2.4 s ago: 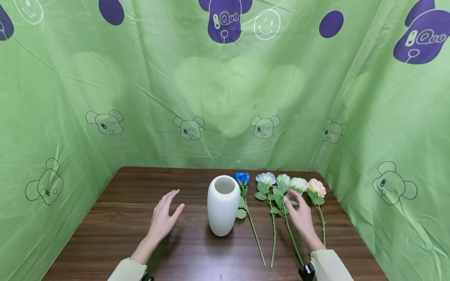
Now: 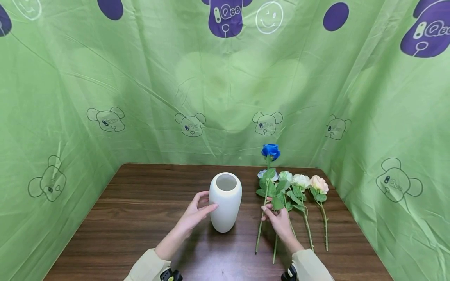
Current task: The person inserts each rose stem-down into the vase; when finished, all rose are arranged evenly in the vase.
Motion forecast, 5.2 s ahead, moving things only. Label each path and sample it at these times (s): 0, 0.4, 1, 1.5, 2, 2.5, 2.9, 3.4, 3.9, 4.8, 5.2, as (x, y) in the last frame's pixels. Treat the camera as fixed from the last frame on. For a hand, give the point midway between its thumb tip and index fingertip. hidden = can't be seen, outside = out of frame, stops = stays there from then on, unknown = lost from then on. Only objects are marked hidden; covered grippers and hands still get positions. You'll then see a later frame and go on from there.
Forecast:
dark blue rose: (271, 152) (300, 130) (335, 109) (287, 95) (222, 119) (220, 148) stops
pale blue-white rose: (264, 175) (264, 175) (264, 175) (264, 175) (264, 175) (264, 175) (264, 175) (264, 175) (268, 176) (269, 156) (294, 134)
right hand: (264, 206) (272, 184) (278, 155) (246, 157) (232, 181) (244, 180) (270, 189) (278, 209) (272, 213) (267, 202) (277, 188)

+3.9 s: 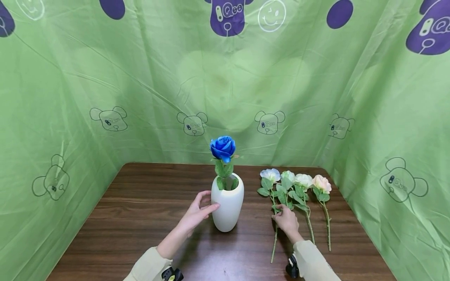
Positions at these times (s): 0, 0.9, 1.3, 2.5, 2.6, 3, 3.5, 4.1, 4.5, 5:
pale blue-white rose: (270, 176) (271, 155) (297, 133) (291, 96) (282, 100) (243, 103) (241, 121) (242, 158) stops
right hand: (274, 212) (269, 202) (280, 187) (256, 161) (250, 163) (240, 170) (237, 178) (249, 183) (262, 188) (273, 198)

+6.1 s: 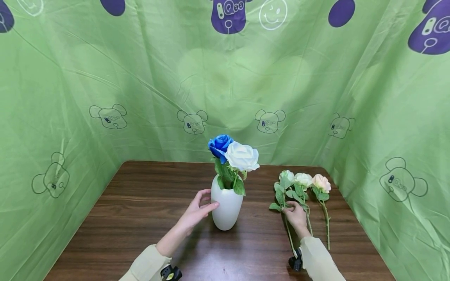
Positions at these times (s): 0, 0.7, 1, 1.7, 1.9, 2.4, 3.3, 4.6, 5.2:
pale green rose: (286, 177) (274, 170) (268, 160) (273, 132) (290, 123) (335, 105) (282, 96) (249, 127) (246, 132)
right hand: (285, 207) (277, 202) (273, 199) (271, 184) (279, 175) (302, 152) (257, 154) (246, 157) (239, 161)

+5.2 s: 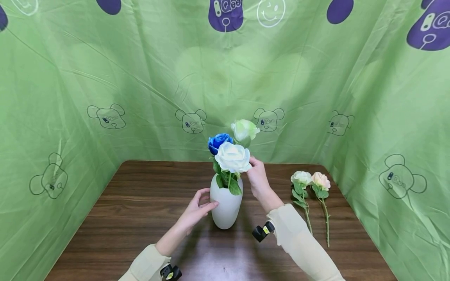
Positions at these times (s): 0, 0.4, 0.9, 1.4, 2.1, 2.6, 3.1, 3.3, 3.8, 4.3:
pale green rose: (245, 130) (238, 140) stops
cream white rose: (301, 178) (301, 178) (301, 178) (301, 178) (301, 178) (301, 178) (299, 179) (299, 180) (293, 182) (291, 175)
right hand: (237, 160) (232, 173) (234, 173) (254, 176) (286, 195) (305, 203) (304, 210) (301, 210) (294, 213) (289, 207)

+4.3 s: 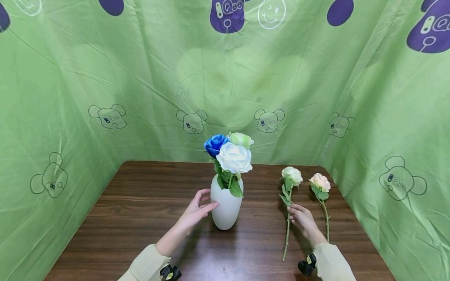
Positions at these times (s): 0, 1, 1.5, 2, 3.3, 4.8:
cream white rose: (292, 176) (297, 125) (321, 103) (334, 91) (269, 131) (252, 152)
right hand: (289, 208) (280, 179) (281, 161) (281, 149) (248, 168) (237, 177)

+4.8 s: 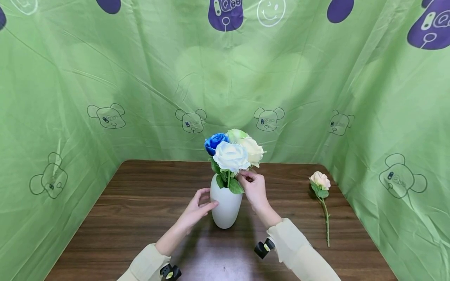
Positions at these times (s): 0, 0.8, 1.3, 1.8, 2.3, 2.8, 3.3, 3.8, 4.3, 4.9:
peach pink rose: (320, 180) (320, 180) (320, 180) (320, 180) (319, 183) (318, 178) (316, 152) (318, 131) (335, 109) (260, 122)
right hand: (237, 176) (266, 178) (298, 193) (326, 206) (325, 211) (308, 202) (299, 191) (290, 178) (282, 158) (241, 174)

